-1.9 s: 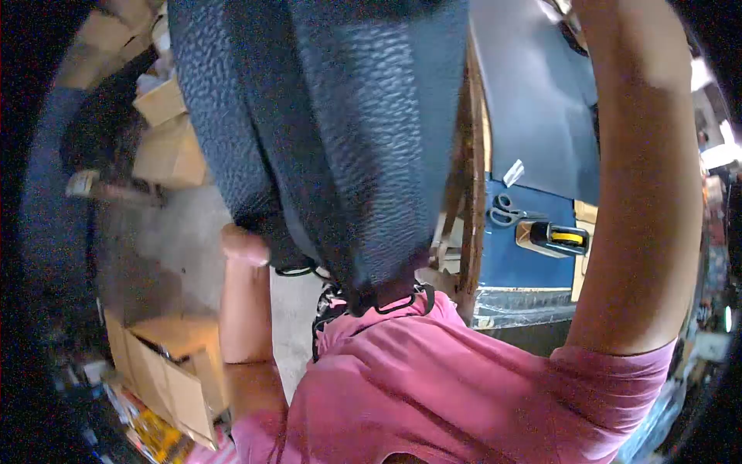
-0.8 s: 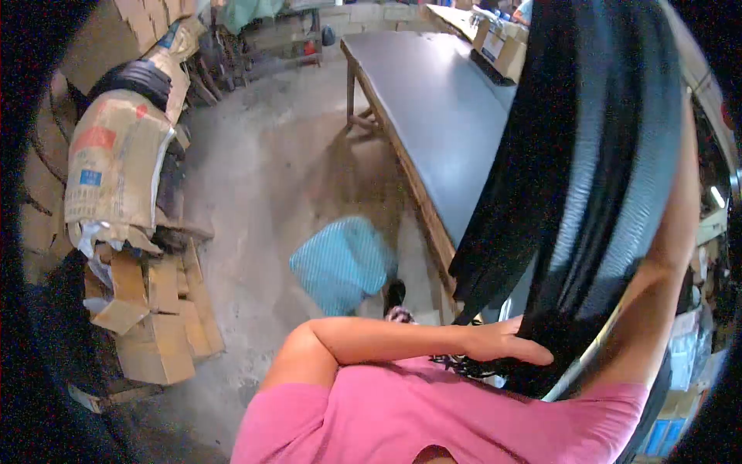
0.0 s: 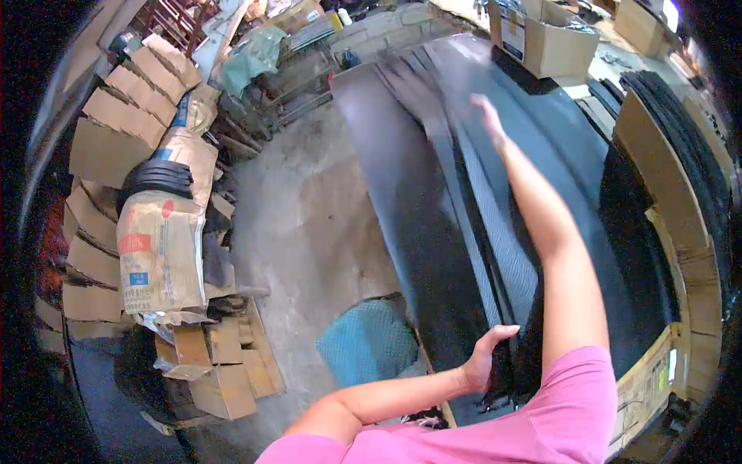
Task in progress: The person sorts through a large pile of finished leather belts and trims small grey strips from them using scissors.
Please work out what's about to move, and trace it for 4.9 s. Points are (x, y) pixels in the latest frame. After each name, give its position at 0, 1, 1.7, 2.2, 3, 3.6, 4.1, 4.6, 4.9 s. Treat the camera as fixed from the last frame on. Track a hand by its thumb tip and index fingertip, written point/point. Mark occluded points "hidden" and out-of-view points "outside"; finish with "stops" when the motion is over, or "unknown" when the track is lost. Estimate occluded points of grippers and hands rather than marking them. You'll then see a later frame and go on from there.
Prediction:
bundle of black leather belts: (475, 209) (536, 279) (524, 270) stops
left hand: (507, 328)/(534, 336) (563, 322)/(580, 325) (484, 380)/(486, 354) (345, 390)/(349, 388) outside outside outside outside unknown
right hand: (472, 95)/(461, 95) (591, 345)/(578, 355) (552, 408)/(576, 393) outside outside outside outside outside unknown

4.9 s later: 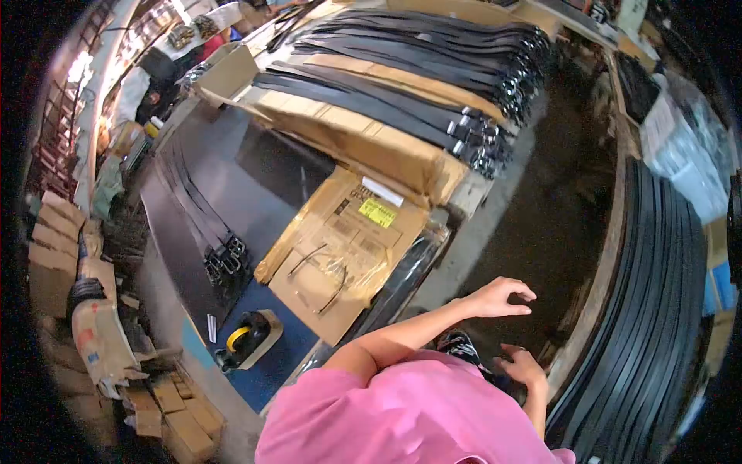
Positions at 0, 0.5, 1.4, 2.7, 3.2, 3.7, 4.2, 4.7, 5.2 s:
left hand: (527, 311)/(532, 295) (566, 147)/(554, 136) (478, 80)/(463, 91) (478, 77)/(476, 88) (480, 73)/(478, 82) (483, 67)/(483, 77) (483, 72)/(480, 80) (476, 66)/(475, 79) (473, 69)/(474, 82)
right hand: (496, 359)/(505, 344) (562, 237)/(564, 227) (550, 125)/(541, 124) (491, 67)/(485, 60) (489, 65)/(482, 59) (487, 71)/(481, 69) (493, 59)/(487, 58) (494, 65)/(488, 61) (481, 75)/(473, 70)

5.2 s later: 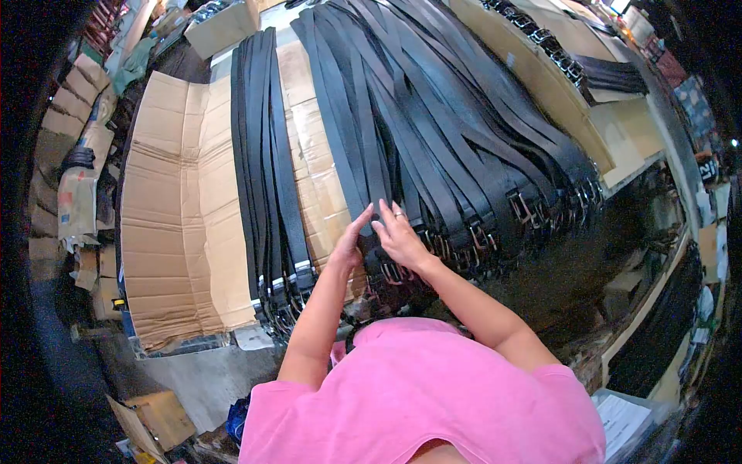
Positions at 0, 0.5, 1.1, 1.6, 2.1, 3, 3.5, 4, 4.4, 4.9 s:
bundle of black leather belts: (354, 145) (355, 144) (352, 145) (345, 146) (355, 146) (361, 158) (359, 159) (353, 162) (344, 187) (370, 167)
left hand: (370, 207)/(380, 214) (357, 208)/(370, 210) (361, 206)/(376, 211) (356, 205)/(375, 209) (329, 210)/(345, 202) (338, 207)/(358, 209) (345, 209)/(361, 216) (341, 224)/(360, 227) (361, 243)/(370, 249) (357, 246)/(342, 244)
right hand: (373, 225)/(384, 200) (363, 228)/(371, 203) (368, 203)/(391, 191) (361, 206)/(382, 186) (335, 219)/(362, 198) (397, 231)/(397, 232) (381, 209)/(363, 220) (380, 222)/(375, 254) (384, 225)/(366, 243) (373, 243)/(360, 251)

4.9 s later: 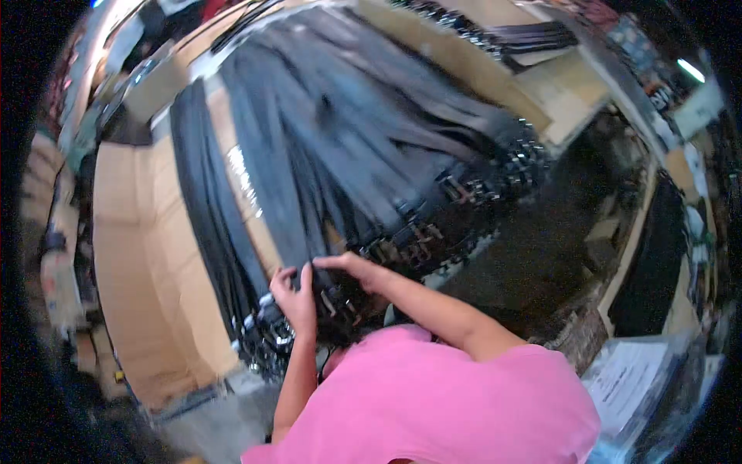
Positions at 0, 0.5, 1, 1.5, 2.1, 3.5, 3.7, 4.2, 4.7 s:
bundle of black leather belts: (284, 191) (297, 184) (299, 179) (300, 193) (280, 184) (248, 194) (258, 210) (177, 278) outside
left hand: (307, 268)/(294, 270) (315, 271)/(309, 278) (296, 280)/(307, 275) (320, 295)/(315, 300) (289, 256)/(306, 258) (317, 307)/(312, 286) (335, 320)/(325, 294) (253, 419)/(204, 336) unknown

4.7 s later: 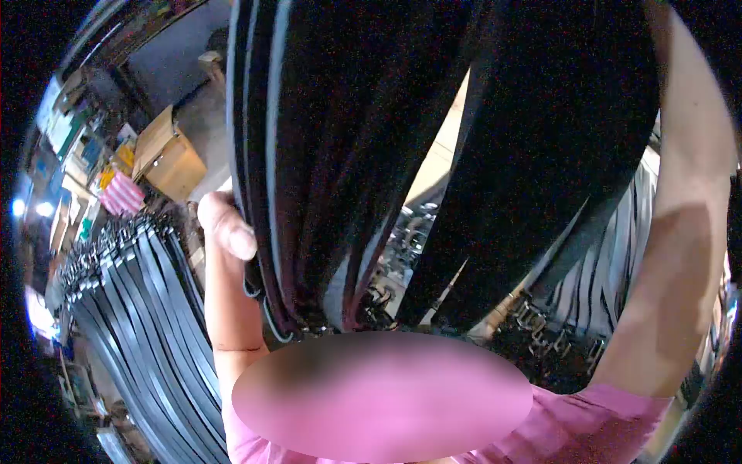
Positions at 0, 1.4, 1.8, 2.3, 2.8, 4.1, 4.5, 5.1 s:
bundle of black leather belts: (394, 116) (128, 120) (153, 94) (210, 76) (271, 48) outside outside (426, 57)
left hand: (210, 235)/(270, 156) (141, 120)/(153, 112) (157, 105)/(170, 100) (176, 86)/(190, 76) (223, 55)/(233, 46) (271, 17)/(277, 16) outside (377, 30)/(383, 36)

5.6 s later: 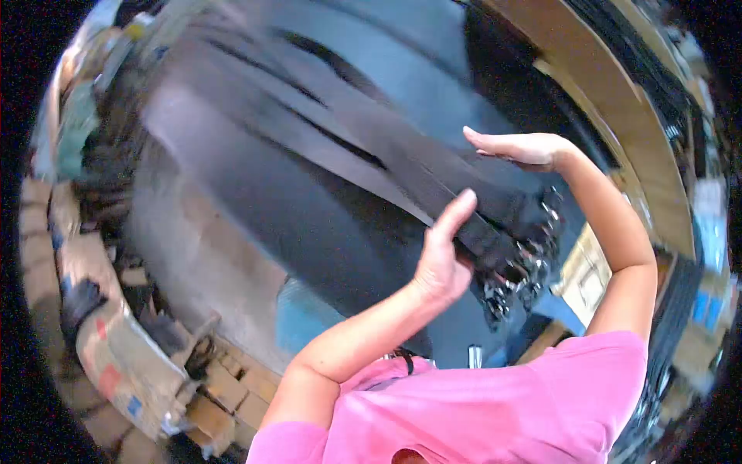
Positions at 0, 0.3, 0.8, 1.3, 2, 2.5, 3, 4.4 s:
bundle of black leather belts: (377, 145) (429, 150) (405, 148) (401, 132) stops
left hand: (470, 194)/(490, 185) (521, 195)/(544, 197) (530, 306)/(531, 287) (358, 374)/(359, 367) (315, 408)/(313, 397) (335, 408)/(334, 397) (374, 396)/(372, 387) (399, 318)/(426, 307)
right hand: (461, 130)/(461, 166) (536, 184)/(530, 209) (531, 196)/(536, 207) (485, 280)/(495, 253) (397, 408)/(421, 398) (417, 413)/(420, 410) (449, 401)/(449, 397) (366, 360)/(359, 359)

